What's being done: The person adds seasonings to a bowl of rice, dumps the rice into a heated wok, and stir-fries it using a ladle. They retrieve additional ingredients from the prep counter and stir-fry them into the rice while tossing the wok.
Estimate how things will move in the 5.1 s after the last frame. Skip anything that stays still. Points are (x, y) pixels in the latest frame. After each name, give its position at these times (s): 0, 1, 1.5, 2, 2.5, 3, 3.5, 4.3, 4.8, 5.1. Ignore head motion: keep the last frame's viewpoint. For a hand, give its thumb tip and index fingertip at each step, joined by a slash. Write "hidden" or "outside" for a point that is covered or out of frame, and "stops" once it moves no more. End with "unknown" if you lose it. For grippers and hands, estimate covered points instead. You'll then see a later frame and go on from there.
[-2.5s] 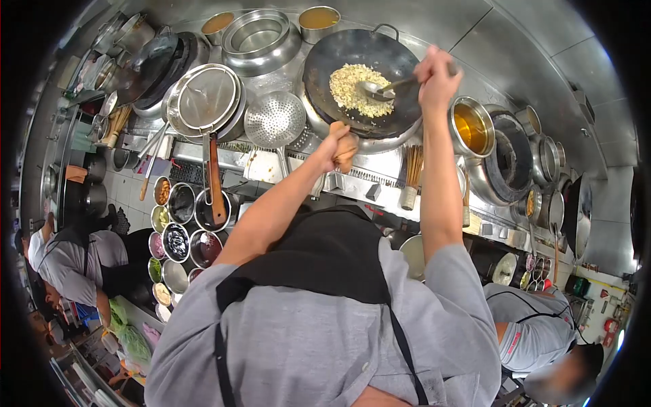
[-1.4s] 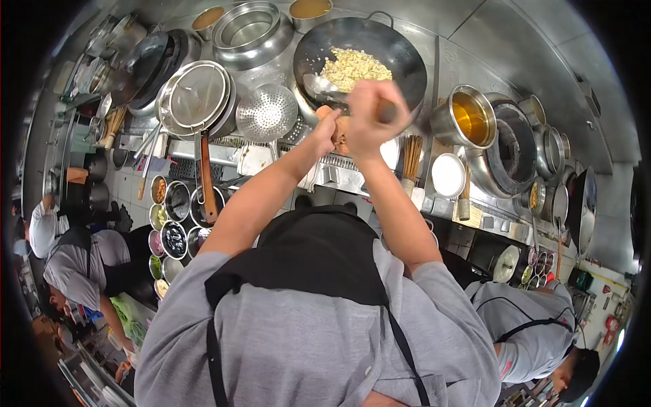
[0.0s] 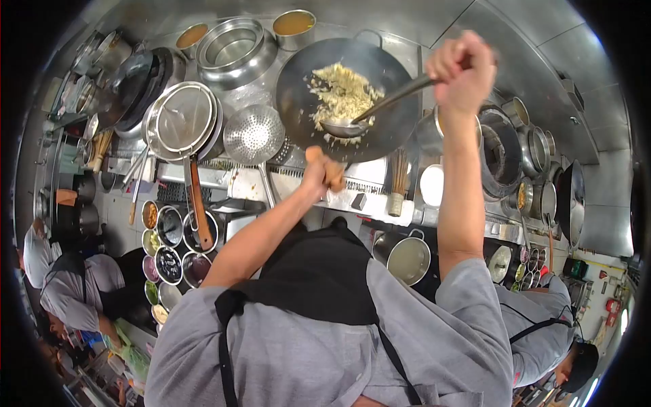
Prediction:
black wok with fried rice: (348, 100) (346, 91) (344, 91) (339, 113) (347, 108) (347, 98) (356, 105) (356, 105) (346, 128) (346, 115)
long steel ladle with wooden grip: (397, 96) (413, 116) (384, 114) (379, 98) (387, 60) (418, 100) (371, 99) (336, 146) (405, 116) (384, 102)
orange cloth: (330, 171) (304, 176) (340, 149) (322, 193) (323, 181) (318, 165) (305, 187) (316, 141) (353, 175) (324, 188)
left hand: (328, 160)/(332, 161) (307, 160)/(313, 161) (338, 139)/(342, 141) (325, 184)/(330, 185) (324, 172)/(327, 172) (322, 145)/(333, 159) (310, 181)/(317, 172) (333, 131)/(343, 135) (348, 155)/(359, 156) (324, 177)/(326, 184)
right hand: (474, 37)/(464, 62) (468, 100)/(469, 107) (413, 69)/(419, 86) (405, 84)/(411, 100) (439, 6)/(448, 30) (515, 158)/(479, 136) (410, 72)/(398, 85) (340, 150)/(340, 165) (456, 73)/(462, 85) (393, 100)/(401, 113)

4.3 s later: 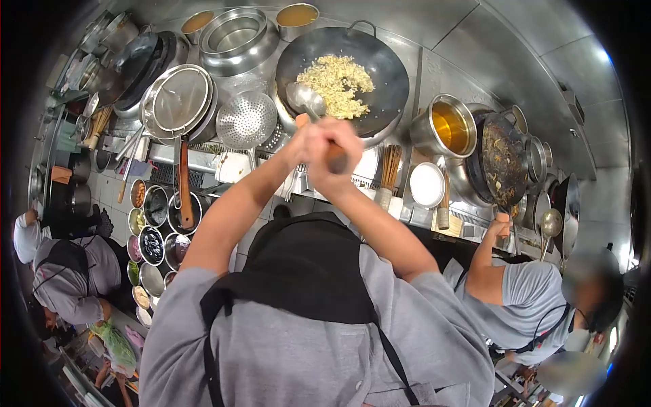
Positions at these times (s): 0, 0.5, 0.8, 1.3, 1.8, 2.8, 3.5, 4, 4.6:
black wok with fried rice: (343, 83) (328, 103) (334, 98) (340, 89) (335, 85) (336, 85) (336, 85) (336, 85) (331, 96)
long steel ladle with wooden grip: (315, 118) (391, 97) (366, 76) (392, 31) (410, 79) (330, 102) (362, 83) (315, 105) (362, 106)
orange cloth: (303, 124) (338, 161) (310, 176) (311, 169) (315, 150) (326, 142) (318, 163) (311, 126) (329, 159)
left hand: (321, 115)/(332, 120) (335, 141)/(347, 143) (311, 165)/(313, 172) (313, 159)/(317, 159) (321, 135)/(326, 141) (327, 122)/(335, 130) (323, 150)/(326, 152) (331, 120)/(344, 125) (324, 142)/(332, 146)
right hand: (319, 123)/(319, 138) (446, 57)/(451, 69) (376, 76)/(384, 89) outside/(451, 17) (566, 181)/(506, 132) (362, 84)/(361, 97) (390, 63)/(392, 71) (330, 91)/(331, 106) (408, 63)/(406, 77)

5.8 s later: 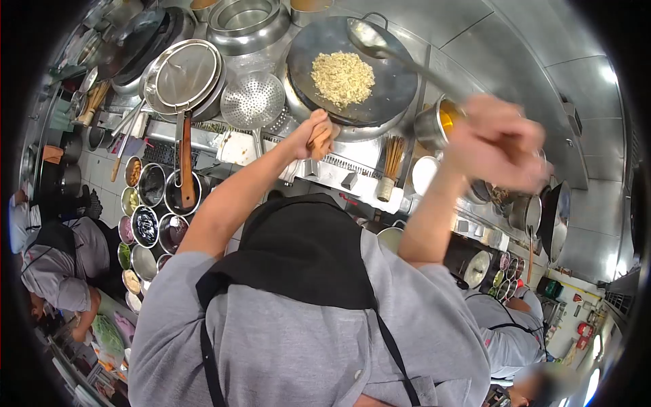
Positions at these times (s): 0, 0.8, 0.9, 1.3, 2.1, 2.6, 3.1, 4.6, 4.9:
black wok with fried rice: (352, 71) (362, 71) (362, 71) (357, 77) (355, 67) (338, 57) (358, 56) (371, 99) (356, 73)
long steel ladle with wooden grip: (422, 72) (399, 85) (373, 92) (397, 86) (374, 41) (419, 32) (376, 52) (410, 74) (414, 56)
orange cloth: (320, 136) (300, 146) (320, 132) (345, 133) (320, 135) (327, 120) (304, 146) (324, 182) (319, 153)
left hand: (327, 116)/(335, 132) (301, 122)/(311, 133) (318, 106)/(328, 118) (343, 120)/(351, 121) (323, 126)/(327, 130) (331, 107)/(334, 112) (310, 135)/(312, 137) (326, 161)/(332, 165) (322, 143)/(323, 145)
right hand: (547, 186)/(504, 126) (449, 82)/(444, 89) (405, 91)/(401, 105) (435, 56)/(435, 70) outside/(415, 0) unknown

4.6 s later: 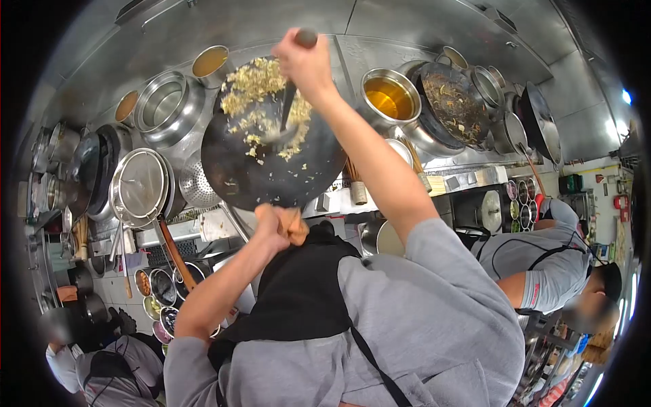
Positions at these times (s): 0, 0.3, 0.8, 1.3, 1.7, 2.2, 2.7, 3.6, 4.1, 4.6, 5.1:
black wok with fried rice: (275, 140) (265, 114) (261, 111) (260, 110) (258, 136) (264, 141) (267, 119) (273, 107) (272, 109) (269, 121) (272, 111)
long steel ladle with wooden grip: (288, 100) (268, 91) (297, 134) (317, 132) (331, 157) (341, 153) (341, 104) (293, 137) (320, 161) (318, 125) (321, 124)
orange cloth: (290, 223) (280, 196) (277, 163) (277, 165) (284, 181) (282, 206) (275, 187) (266, 201) (280, 163) (277, 200) (275, 192)
left hand: (282, 204)/(288, 206) (277, 185)/(280, 187) (271, 150)/(277, 152) (269, 149)/(275, 151) (273, 168)/(284, 166) (273, 188)/(276, 192) (272, 177)/(274, 177) (254, 180)/(266, 180) (270, 147)/(279, 148) (274, 192)/(277, 191) (274, 183)/(276, 184)
right hand: (275, 44)/(287, 53) (270, 70)/(283, 83) (324, 156)/(313, 159) (358, 175)/(359, 165) (387, 190)/(390, 179) (414, 197)/(410, 187) (372, 173)/(371, 168) (333, 165)/(332, 155) (362, 189)/(363, 183) (350, 171)/(353, 160) (356, 167)/(355, 169)

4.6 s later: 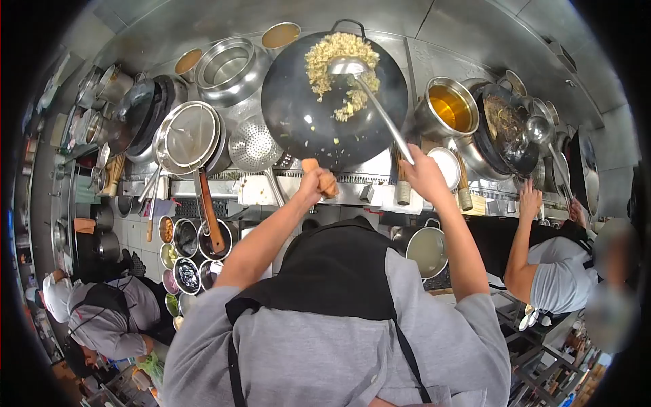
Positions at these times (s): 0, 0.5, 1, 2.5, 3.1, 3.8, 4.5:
long steel ladle with wooden grip: (384, 114) (387, 113) (348, 113) (362, 82) (345, 85) (380, 85) (344, 81)
orange cloth: (324, 179) (324, 171) (335, 146) (339, 144) (325, 193) (332, 153) (389, 226)
left hand: (323, 171)/(326, 170) (324, 162)/(326, 163) (331, 134)/(336, 135) (330, 129)/(335, 129) (325, 182)/(330, 181) (327, 140)/(331, 140) (383, 233)/(387, 219)
right hand: (405, 165)/(410, 155) (412, 162)/(410, 164) (368, 109)/(372, 114) (387, 57)/(390, 67) (367, 85)/(372, 96) (444, 35)/(448, 45) (378, 79)/(377, 84)

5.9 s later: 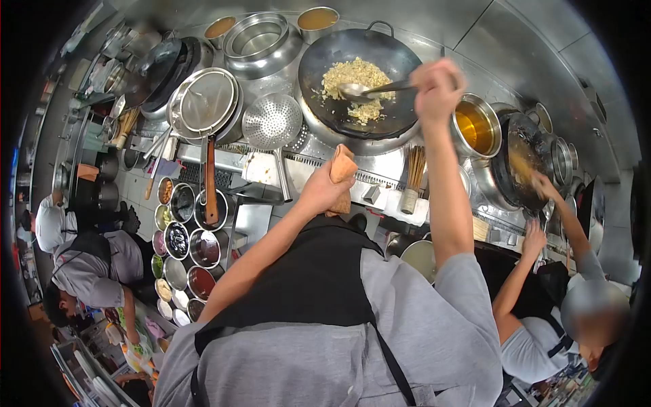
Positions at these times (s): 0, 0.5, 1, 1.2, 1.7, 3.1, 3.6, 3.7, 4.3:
black wok with fried rice: (361, 83) (361, 83) (361, 83) (361, 83) (356, 101) (361, 81) stops
long steel ladle with wooden grip: (393, 88) (380, 61) (391, 88) (332, 97) (408, 96) (376, 81) (403, 78) (412, 87) (377, 88)
orange cloth: (343, 173) (361, 135) (326, 157) (345, 140) (359, 154) (350, 139) stops
left hand: (354, 183)/(343, 167) (352, 149)/(352, 133) (320, 135)/(330, 141) (346, 117)/(359, 124) (354, 135)/(367, 139) (351, 123)/(355, 129) stops
right hand: (431, 68)/(432, 75) (430, 44)/(435, 54) (446, 74)/(446, 82) (350, 88)/(351, 102) (465, 53)/(469, 65) (404, 69)/(406, 79) (427, 50)/(431, 56) (452, 62)/(454, 71) (397, 57)/(402, 66)

